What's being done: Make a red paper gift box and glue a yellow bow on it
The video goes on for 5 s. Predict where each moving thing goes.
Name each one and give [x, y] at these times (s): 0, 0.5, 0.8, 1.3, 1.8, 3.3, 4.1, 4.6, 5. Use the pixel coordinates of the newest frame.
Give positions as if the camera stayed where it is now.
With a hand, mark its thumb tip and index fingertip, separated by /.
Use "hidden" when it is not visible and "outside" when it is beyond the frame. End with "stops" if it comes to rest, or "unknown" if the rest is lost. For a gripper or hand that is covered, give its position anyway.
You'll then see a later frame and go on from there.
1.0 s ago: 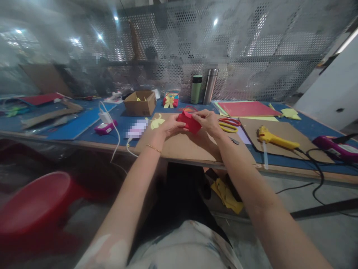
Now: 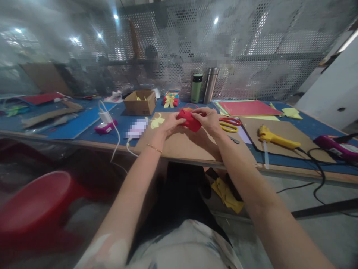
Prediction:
left hand: [188, 121]/[189, 116] [189, 123]/[189, 118] [189, 123]/[188, 118] [188, 124]/[188, 119] [190, 124]/[191, 118] [184, 110]/[185, 111] [182, 110]/[182, 111] [181, 109]/[181, 110] [181, 107]/[182, 109]
right hand: [192, 114]/[191, 114] [190, 116]/[192, 117] [190, 117]/[192, 118] [190, 118]/[193, 120] [192, 119]/[195, 119] [193, 112]/[191, 110] [191, 117]/[188, 116] [184, 128]/[183, 110] [187, 125]/[184, 111]

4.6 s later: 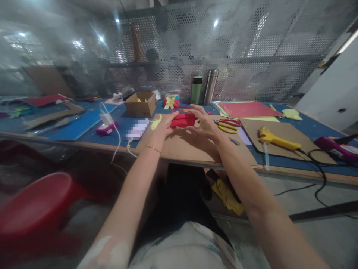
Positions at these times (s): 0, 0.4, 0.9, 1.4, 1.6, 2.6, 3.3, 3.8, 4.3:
red paper gift box: [183, 120] [185, 120] [192, 119] [190, 113] [191, 116] [194, 117] [190, 114] [190, 113] [191, 110]
left hand: [181, 110]/[181, 112] [182, 109]/[182, 111] [192, 128]/[193, 116] [188, 118]/[188, 114] [190, 120]/[191, 117] [190, 123]/[194, 117] [187, 114]/[191, 116] [185, 117]/[190, 111] [187, 119]/[189, 107]
right hand: [184, 129]/[183, 111] [188, 127]/[185, 113] [195, 125]/[192, 113] [199, 108]/[200, 102] [195, 112]/[194, 105] [199, 108]/[197, 108] [206, 101]/[202, 103] [208, 99]/[207, 106] [209, 97]/[205, 107]

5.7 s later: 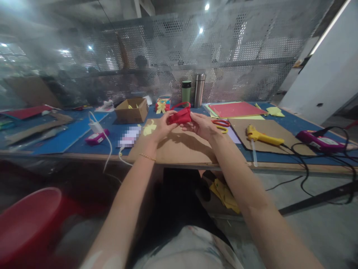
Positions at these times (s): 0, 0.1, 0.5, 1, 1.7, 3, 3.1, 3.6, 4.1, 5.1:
red paper gift box: [181, 117] [181, 117] [178, 121] [183, 124] [184, 124] [182, 125] [181, 125] stops
yellow paper bow cutout: [149, 128] [149, 128] [149, 128] [149, 128] [149, 128] [149, 128] [149, 128] [149, 128] [159, 129] [178, 143]
left hand: [180, 124]/[177, 114] [179, 124]/[177, 114] [176, 126]/[178, 117] [180, 128]/[183, 117] [181, 120]/[179, 116] [178, 121]/[175, 119] [176, 121]/[173, 117] [154, 116]/[155, 116] [163, 134]/[160, 134] [180, 151]/[180, 141]
right hand: [187, 110]/[183, 118] [188, 109]/[184, 118] [184, 124]/[181, 116] [188, 112]/[189, 117] [186, 115]/[190, 116] [197, 110]/[197, 113] [196, 113]/[195, 115] [180, 130]/[180, 133] [181, 131]/[181, 133] [260, 137]/[265, 136]

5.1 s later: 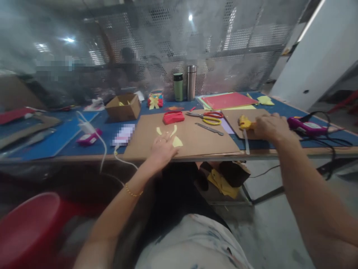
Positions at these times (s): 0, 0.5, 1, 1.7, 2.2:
yellow paper bow cutout: [172, 137] [170, 139] [179, 141] stops
yellow hot glue gun: [249, 124] [245, 124] [226, 117] [197, 133] [195, 133]
left hand: [175, 145]/[175, 136] [171, 148]/[171, 146] [180, 155]/[179, 146] [183, 159]/[181, 148] [183, 159]/[182, 148]
right hand: [251, 126]/[255, 125] [244, 127]/[250, 128] [221, 124]/[224, 131] [196, 137]/[204, 146] [195, 138]/[204, 145]

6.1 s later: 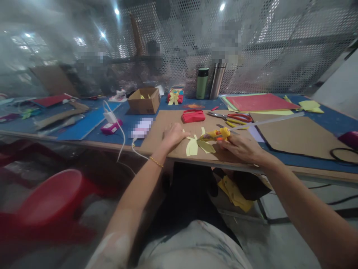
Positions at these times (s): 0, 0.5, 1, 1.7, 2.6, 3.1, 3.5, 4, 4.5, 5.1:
left hand: [189, 135]/[183, 137] [189, 134]/[184, 136] [179, 137]/[182, 140] [189, 133]/[191, 135] [189, 136]/[192, 141] [188, 137]/[191, 141] [188, 137]/[191, 142] [187, 137]/[192, 139] [185, 137]/[194, 137] [188, 139]/[194, 142]

